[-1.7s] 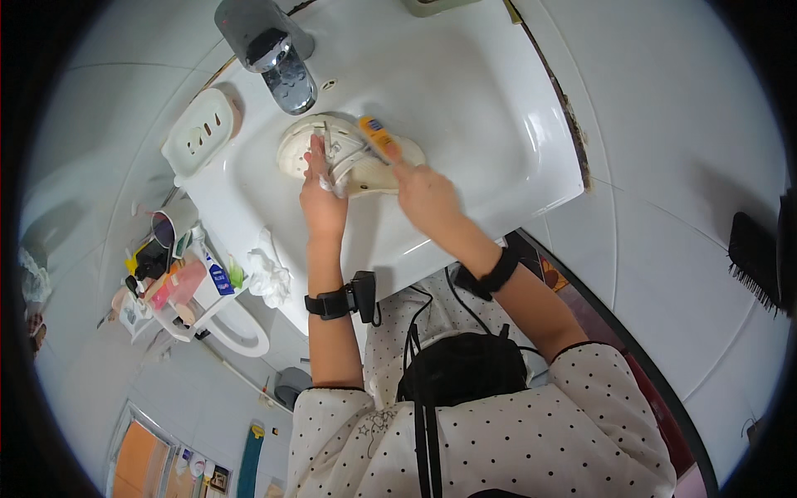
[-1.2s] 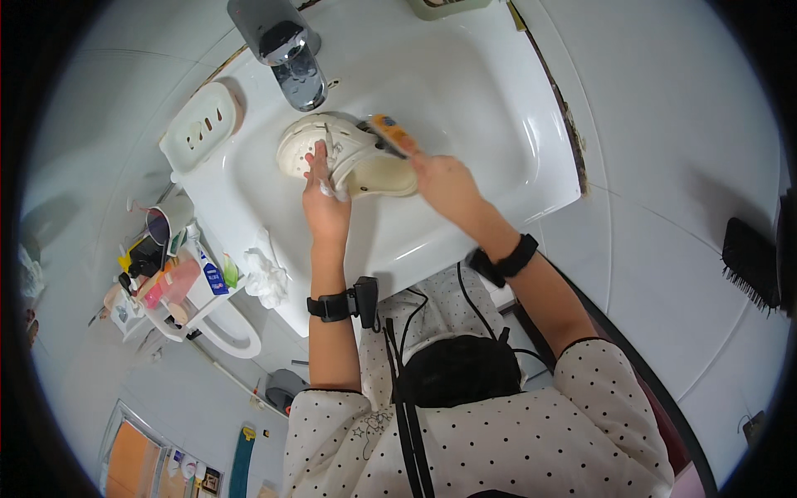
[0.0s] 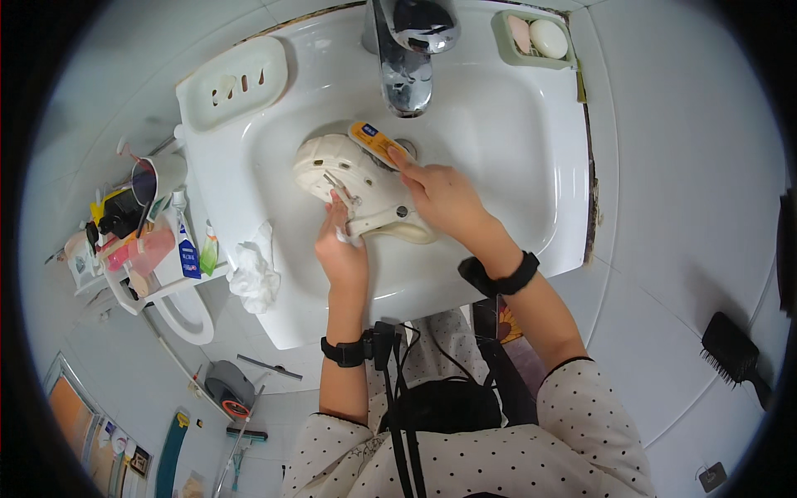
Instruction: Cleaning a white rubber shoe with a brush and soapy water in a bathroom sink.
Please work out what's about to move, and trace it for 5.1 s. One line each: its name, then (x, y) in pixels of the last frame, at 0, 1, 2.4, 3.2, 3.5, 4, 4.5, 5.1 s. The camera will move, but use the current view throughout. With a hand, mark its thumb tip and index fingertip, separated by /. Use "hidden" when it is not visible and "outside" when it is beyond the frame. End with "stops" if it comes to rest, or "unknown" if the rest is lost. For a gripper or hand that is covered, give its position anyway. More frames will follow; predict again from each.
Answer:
white rubber clog: (361, 189) (358, 201) (377, 173) (403, 191) (397, 182) (390, 179) (392, 177) (387, 191)
orange scrub brush: (384, 149) (439, 224) (451, 190) (448, 177) (482, 198) (470, 198) (464, 196) (514, 198)
left hand: (351, 230)/(344, 199) (334, 231)/(329, 196) (352, 193)/(341, 158) (377, 189)/(383, 162) (375, 181)/(379, 160) (370, 171)/(366, 170) (370, 174)/(367, 155) (351, 201)/(353, 165)
right hand: (411, 181)/(398, 153) (454, 255)/(446, 227) (458, 233)/(459, 205) (468, 225)/(462, 195) (483, 234)/(484, 212) (467, 225)/(474, 201) (454, 234)/(462, 211) (520, 241)/(526, 210)

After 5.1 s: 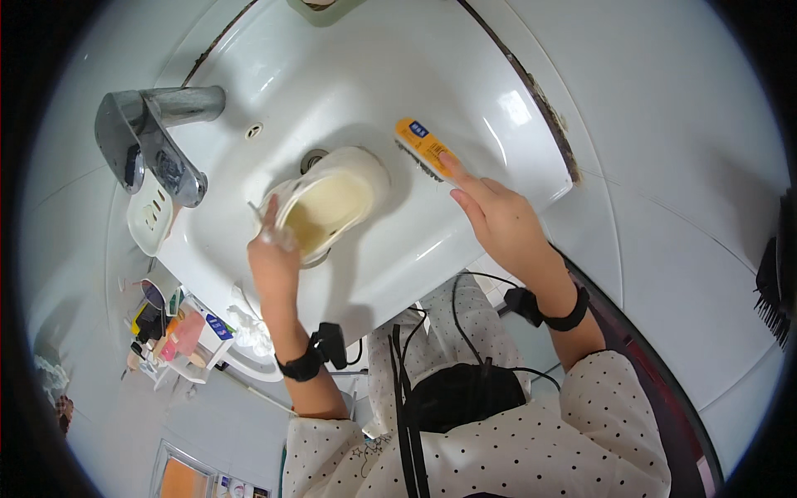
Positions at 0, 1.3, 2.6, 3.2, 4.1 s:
white rubber clog: (319, 205) (337, 211) (324, 183) (324, 194) (325, 187)
orange scrub brush: (431, 152) (373, 159) (425, 135) (416, 164) (347, 192)
left hand: (288, 233)/(277, 200) (311, 224)/(299, 186) (338, 197)/(312, 187) (344, 207)/(337, 188) (338, 212)/(304, 173)
right hand: (462, 197)/(451, 159) (408, 182)/(390, 159) (456, 176)/(450, 139) (460, 193)/(436, 159) (389, 198)/(360, 190)

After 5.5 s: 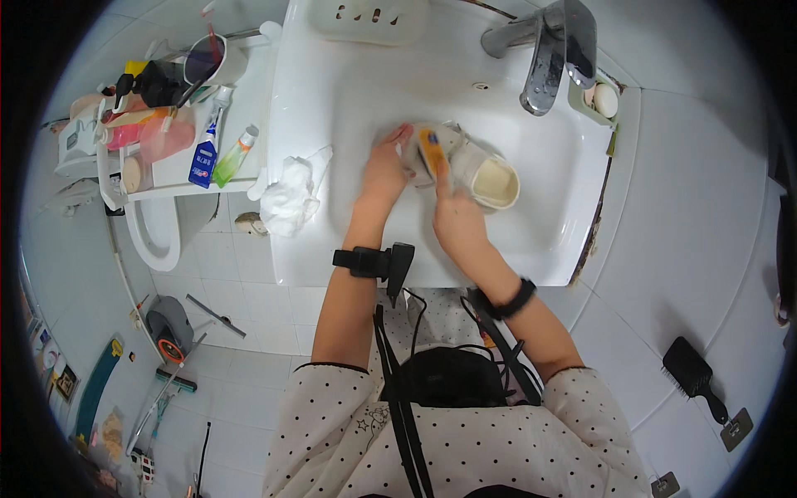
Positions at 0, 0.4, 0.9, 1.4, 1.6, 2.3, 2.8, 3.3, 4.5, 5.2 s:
white rubber clog: (458, 162) (461, 162) (468, 158) (457, 158) (449, 158) (419, 156) (426, 173) (426, 171) (437, 174) (438, 180)
orange scrub brush: (435, 158) (425, 155) (449, 129) (505, 133) (523, 167) (534, 189) (481, 191) (462, 166) (466, 191) (472, 167)
left hand: (413, 176)/(412, 128) (410, 158)/(408, 129) (426, 167)/(415, 130) (447, 184)/(419, 146) (470, 187)/(446, 177) (393, 154)/(392, 152) (412, 160)/(421, 153) (410, 158)/(421, 149) (435, 176)/(435, 146) (440, 184)/(437, 150)
right hand: (446, 207)/(448, 166) (434, 205)/(437, 163) (452, 172)/(463, 131) (507, 167)/(510, 145) (531, 190)/(532, 179) (537, 222)/(541, 200) (480, 234)/(488, 200) (464, 209)/(470, 181) (471, 236)/(476, 208) (463, 224)/(475, 190)

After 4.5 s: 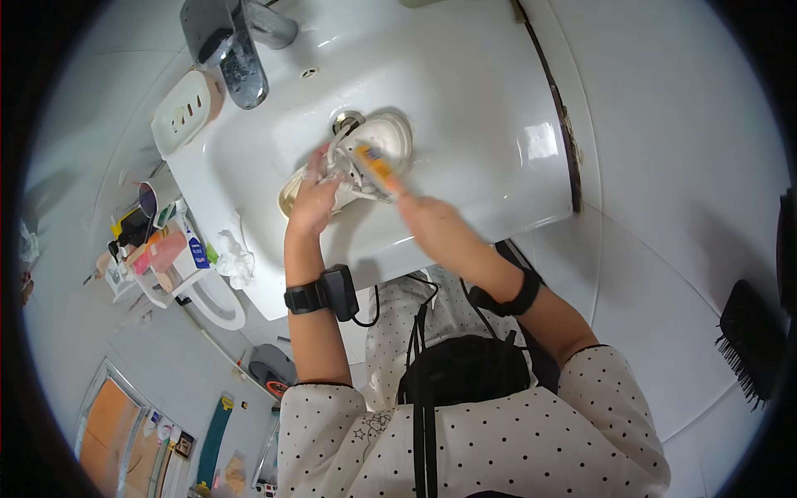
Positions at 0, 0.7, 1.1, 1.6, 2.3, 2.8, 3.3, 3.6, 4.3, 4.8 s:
white rubber clog: (349, 168) (353, 173) (349, 179) (351, 174) (346, 188) (344, 204) (345, 203) (346, 205) (344, 203) (348, 190)
orange scrub brush: (379, 169) (372, 143) (368, 182) (357, 142) (409, 157) (397, 166) (351, 173) (395, 151) (378, 162) (339, 188)
left hand: (343, 172)/(335, 144) (351, 177)/(341, 145) (351, 179)/(342, 149) (356, 190)/(344, 153) (359, 220)/(326, 174) (369, 242)/(316, 199) (377, 239)/(319, 200) (374, 242)/(323, 199) (370, 235)/(305, 200) (379, 212)/(313, 181)
right hand: (408, 211)/(402, 179) (398, 202)/(386, 163) (390, 235)/(380, 196) (382, 192)/(378, 151) (449, 195)/(437, 157) (448, 185)/(429, 174) (393, 180)/(385, 175) (428, 162)/(415, 150) (413, 170)/(401, 163) (373, 204)/(358, 180)

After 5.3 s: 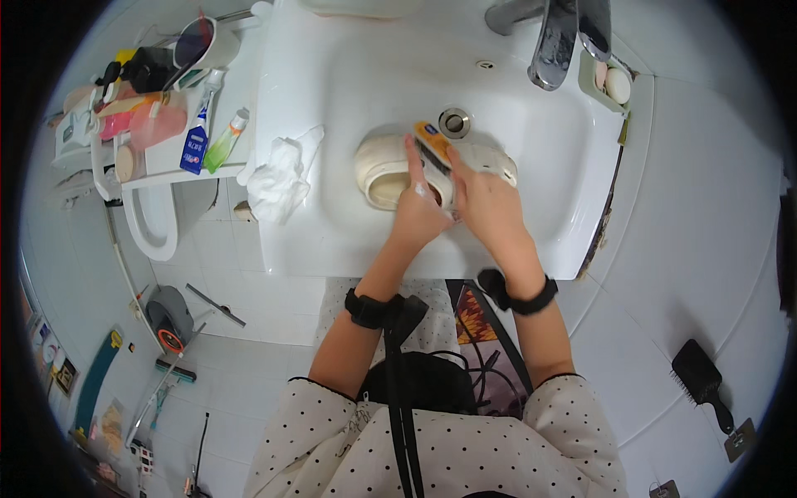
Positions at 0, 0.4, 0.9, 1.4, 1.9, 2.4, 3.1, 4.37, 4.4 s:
white rubber clog: (433, 172) (429, 174) (430, 171) (426, 178) (422, 176) (427, 180) (436, 178) (458, 167) (452, 164)
orange scrub brush: (436, 147) (440, 150) (437, 135) (468, 147) (486, 154) (488, 178) (468, 161) (477, 138) (471, 142)
left hand: (459, 208)/(396, 144) (459, 209)/(398, 137) (460, 218)/(407, 145) (458, 222)/(408, 147) (455, 223)/(409, 145) (452, 220)/(409, 142) (450, 215)/(413, 139) (449, 123)/(454, 115) (447, 122)/(451, 113)
right hand: (461, 179)/(454, 155) (464, 181)/(458, 152) (463, 171)/(458, 142) (487, 188)/(486, 156) (496, 193)/(498, 165) (497, 220)/(504, 190) (479, 204)/(484, 175) (469, 207)/(482, 167) (468, 208)/(481, 168)

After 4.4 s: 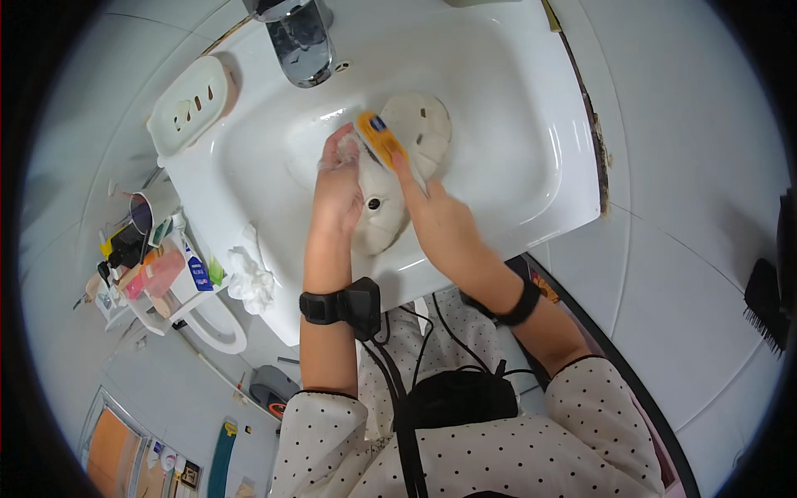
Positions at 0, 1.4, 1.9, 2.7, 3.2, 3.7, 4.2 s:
orange scrub brush: (385, 144) (413, 180) (415, 191) (402, 169) (445, 119) (444, 150) (435, 134)
left hand: (356, 139)/(359, 125) (362, 150)/(358, 129) (357, 136)/(362, 120) (341, 141)/(355, 123) (344, 147)/(359, 126) (339, 156)/(355, 131) (341, 155)/(360, 139)
right hand: (425, 209)/(410, 163) (455, 237)/(431, 198) (454, 246)/(436, 206) (445, 218)/(432, 172) (452, 168)/(463, 134) (450, 200)/(462, 164) (448, 189)/(455, 145)

